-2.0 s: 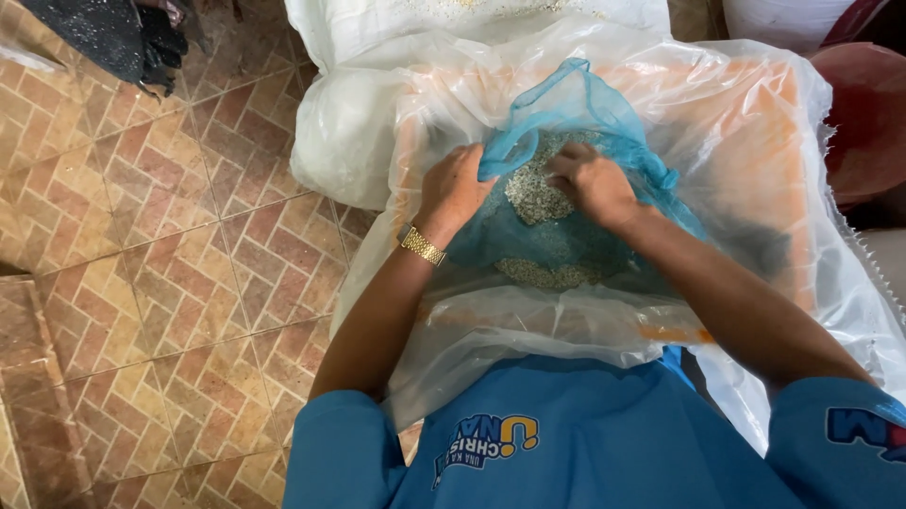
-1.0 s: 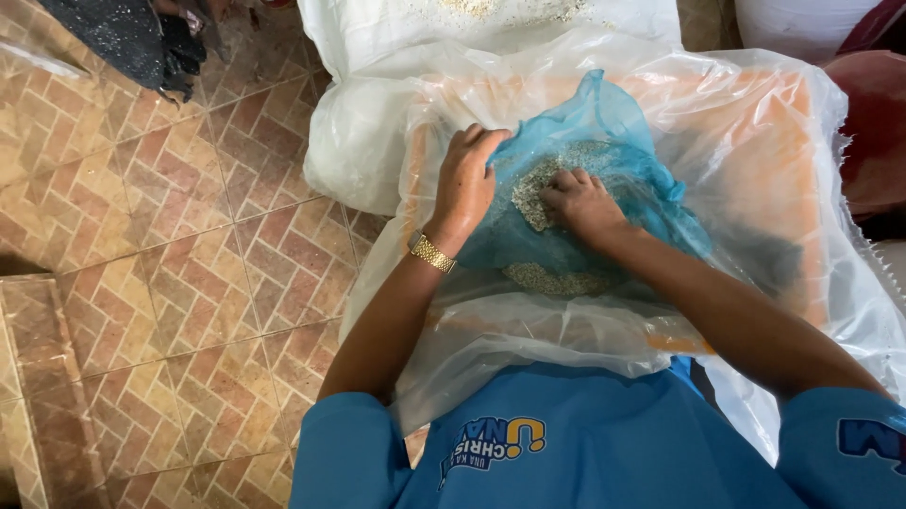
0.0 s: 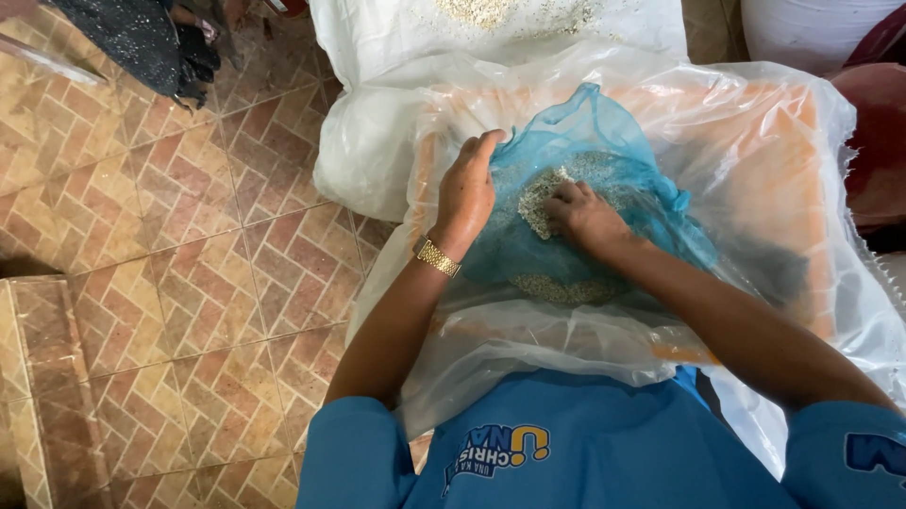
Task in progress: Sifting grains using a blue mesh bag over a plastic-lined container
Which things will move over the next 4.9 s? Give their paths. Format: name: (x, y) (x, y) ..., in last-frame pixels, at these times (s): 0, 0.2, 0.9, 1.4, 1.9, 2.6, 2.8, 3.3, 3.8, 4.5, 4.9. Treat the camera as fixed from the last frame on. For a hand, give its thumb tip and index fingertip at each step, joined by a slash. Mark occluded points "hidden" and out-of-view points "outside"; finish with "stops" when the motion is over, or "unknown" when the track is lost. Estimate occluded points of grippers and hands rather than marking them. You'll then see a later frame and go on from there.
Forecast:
left hand: (483, 168)/(503, 130) (489, 170)/(508, 138) (500, 201)/(488, 176) (498, 187)/(496, 169) stops
right hand: (550, 226)/(546, 209) (550, 232)/(551, 220) (577, 225)/(576, 205) (563, 190)/(567, 184) (556, 223)/(557, 213) (568, 226)/(566, 210) (566, 210)/(568, 201) (540, 230)/(531, 207) (560, 185)/(552, 179) (563, 198)/(566, 194) (573, 228)/(586, 201)

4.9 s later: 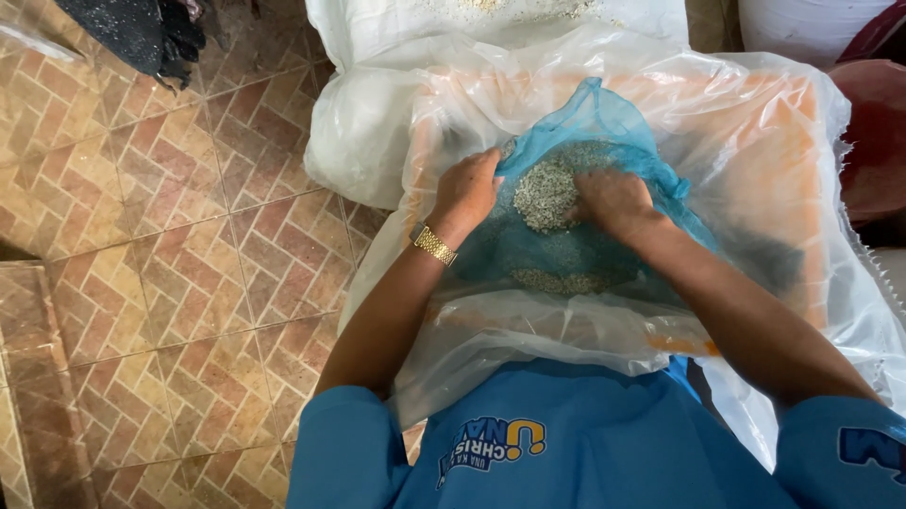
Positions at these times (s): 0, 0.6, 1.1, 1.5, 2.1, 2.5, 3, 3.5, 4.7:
right hand: (571, 218)/(584, 192) (560, 188)/(579, 190) (556, 212)/(560, 192) (562, 172)/(568, 171) (556, 180)/(566, 177) (532, 227)/(538, 214) (555, 184)/(571, 178) (559, 177)/(564, 166) (555, 212)/(560, 207)

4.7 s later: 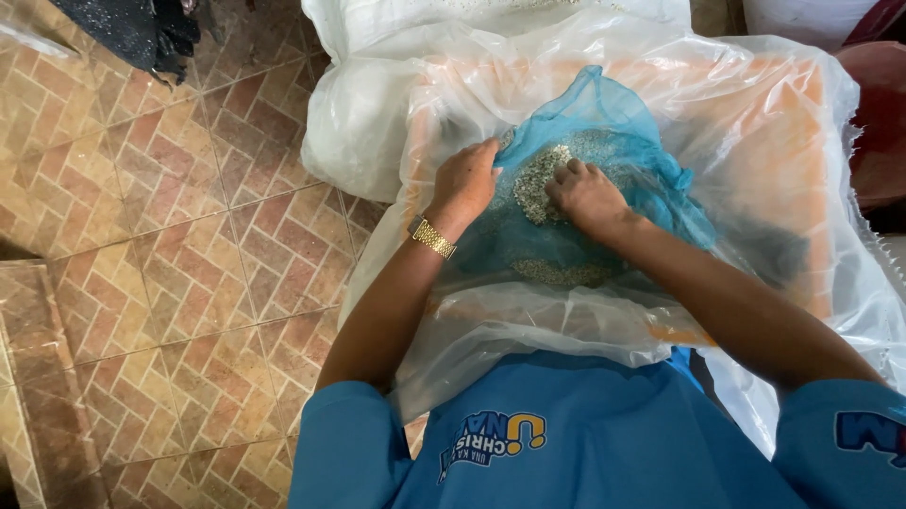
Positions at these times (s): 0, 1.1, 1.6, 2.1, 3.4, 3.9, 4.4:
right hand: (555, 202)/(560, 197) (565, 184)/(567, 178) (559, 194)/(561, 169) (558, 174)/(568, 172) (565, 159)/(578, 157) (551, 175)/(579, 167) (536, 214)/(535, 205)

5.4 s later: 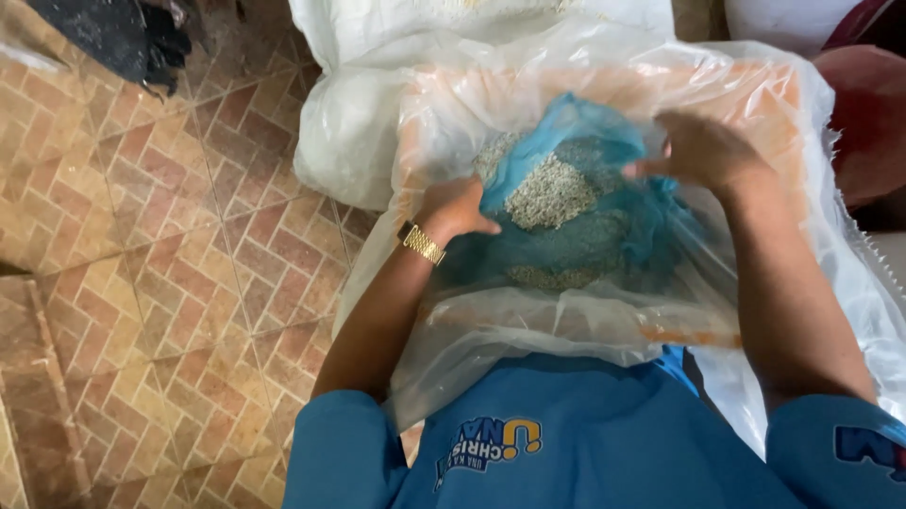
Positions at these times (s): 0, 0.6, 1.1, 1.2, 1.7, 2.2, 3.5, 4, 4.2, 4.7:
blue mesh bag with grains: (569, 195) (568, 174) (573, 175) (572, 176) (568, 154) (574, 161) (568, 160) (548, 160) (552, 157) (545, 151)
left hand: (501, 233)/(470, 213) (501, 195)/(490, 175) (502, 226)/(475, 207) (497, 219)/(484, 211) (503, 186)/(494, 161) (533, 189)/(514, 157) (504, 167)/(490, 176) (531, 133)/(522, 166) (508, 151)/(496, 173) (522, 141)/(513, 167)
right hand: (626, 174)/(653, 146) (633, 181)/(628, 162) (625, 180)/(628, 158) (633, 190)/(634, 171) (627, 173)/(630, 150) (618, 149)/(612, 142) (633, 146)/(611, 141) (576, 154)/(583, 164) (584, 139)/(574, 150) (578, 152)/(583, 155)

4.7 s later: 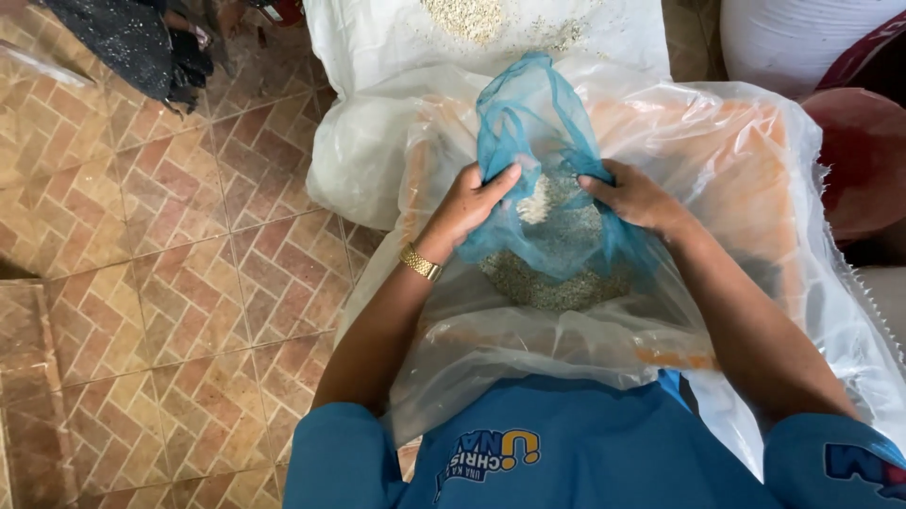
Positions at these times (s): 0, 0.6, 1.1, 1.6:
left hand: (525, 167)/(516, 191) (495, 193)/(489, 187) (501, 163)/(502, 156) (509, 188)/(502, 192)
right hand: (578, 178)/(583, 181) (603, 188)/(591, 173) (591, 188)/(607, 178) (587, 176)/(588, 186)

